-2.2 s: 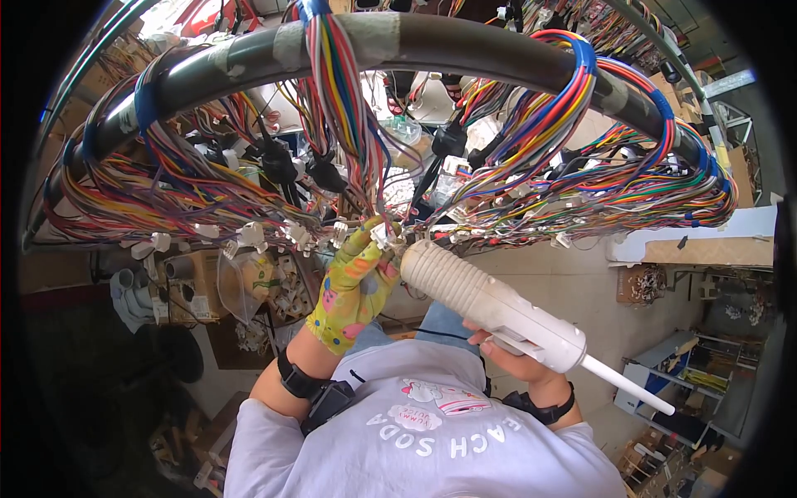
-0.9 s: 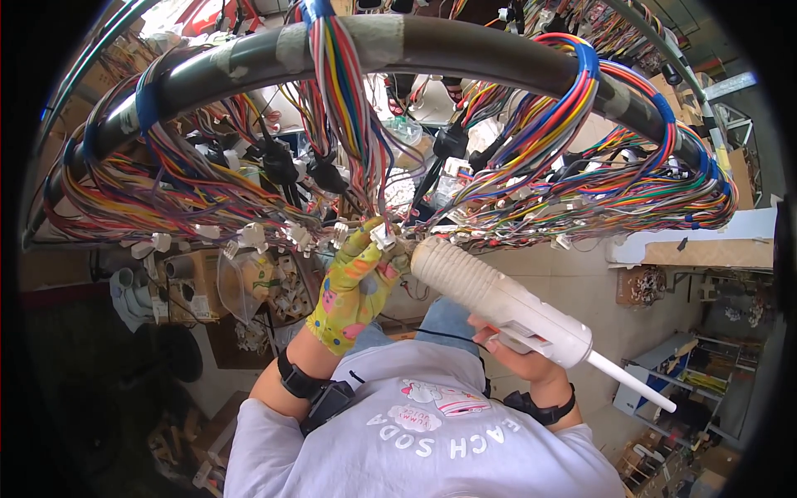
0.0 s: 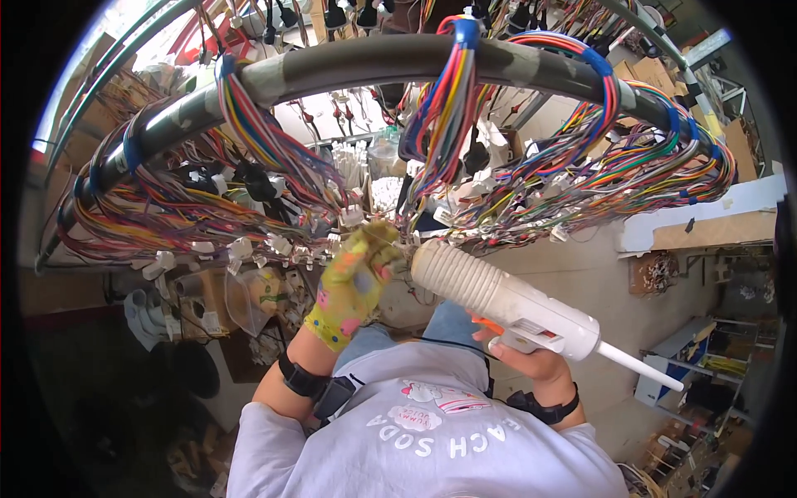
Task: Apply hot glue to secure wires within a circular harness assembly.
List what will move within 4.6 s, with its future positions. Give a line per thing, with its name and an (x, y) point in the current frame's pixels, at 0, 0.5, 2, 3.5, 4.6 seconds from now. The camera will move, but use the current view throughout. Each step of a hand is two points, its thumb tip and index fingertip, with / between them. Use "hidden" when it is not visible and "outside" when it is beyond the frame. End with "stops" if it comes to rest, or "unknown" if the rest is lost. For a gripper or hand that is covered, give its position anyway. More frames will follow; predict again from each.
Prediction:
white hot glue gun: (508, 303) (552, 296) (599, 268) (595, 272) (607, 284)
multicolored wire harness with blue tape: (442, 124) (442, 124) (384, 110) (427, 121) (453, 115)
left hand: (356, 249)/(377, 221) (443, 213)/(430, 178) (435, 220)/(397, 174) (411, 228)/(408, 203) (448, 193)/(433, 149)
right hand: (496, 348)/(497, 298) (534, 349)/(532, 298) (571, 330)/(570, 271) (561, 337)/(569, 273) (568, 343)/(580, 283)

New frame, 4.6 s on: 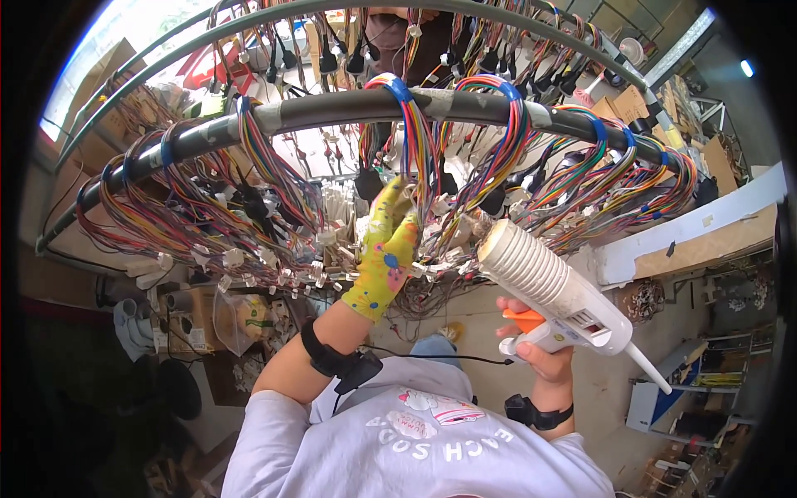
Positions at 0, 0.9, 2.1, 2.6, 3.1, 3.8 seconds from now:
white hot glue gun: (554, 289) (546, 289) (470, 320) (470, 320) (471, 319) (474, 314)
multicolored wire harness with blue tape: (417, 152) (403, 163) (389, 162) stops
left hand: (411, 218)/(399, 181) (384, 277)/(379, 253) (386, 267)/(373, 247) stops
right hand: (520, 346)/(528, 291) (517, 346)/(523, 290) (462, 360)/(460, 322) (462, 357)/(459, 324) (461, 356)/(458, 327) (465, 348)/(460, 328)

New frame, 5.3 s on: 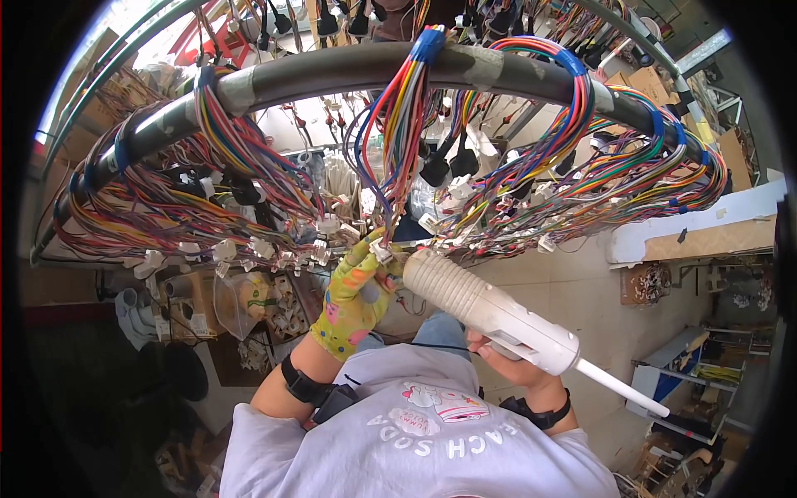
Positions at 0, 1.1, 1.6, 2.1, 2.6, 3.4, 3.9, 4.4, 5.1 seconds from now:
multicolored wire harness with blue tape: (397, 131) (398, 132) (395, 133) (396, 132) (396, 133) (396, 131) (418, 130) stops
right hand: (479, 353)/(477, 333) (478, 349)/(474, 333) (478, 348)/(473, 333) (478, 348)/(474, 328) (478, 350)/(473, 331) (490, 358)/(490, 317) (491, 357)/(491, 319) (490, 357)/(490, 325) (488, 356)/(489, 328)

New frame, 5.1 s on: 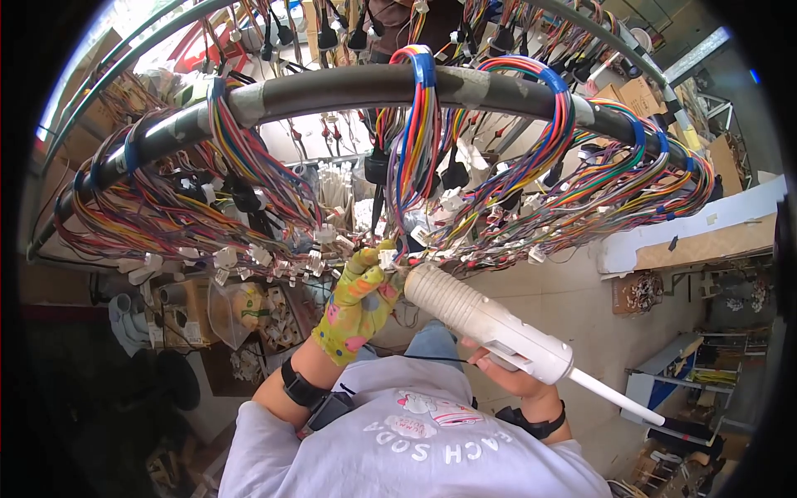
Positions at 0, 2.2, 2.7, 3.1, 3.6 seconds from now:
multicolored wire harness with blue tape: (416, 147) (407, 146) (398, 150) stops
left hand: (376, 274)/(373, 249) (375, 265)/(388, 251) (377, 268)/(390, 254) (376, 266)/(389, 255) (367, 263)/(398, 255)

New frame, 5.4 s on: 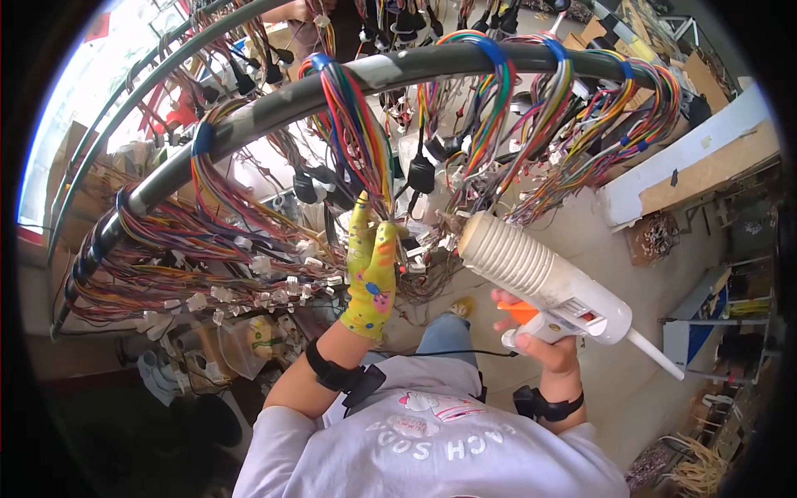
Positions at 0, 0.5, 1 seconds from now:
white hot glue gun: (545, 279) (565, 294) hidden
multicolored wire harness with blue tape: (356, 134) (358, 145) (344, 153)
left hand: (386, 225)/(364, 196) (399, 236)/(387, 201) (380, 239)/(380, 216)
right hand: (521, 340)/(516, 288) (532, 356)/(533, 303) unknown

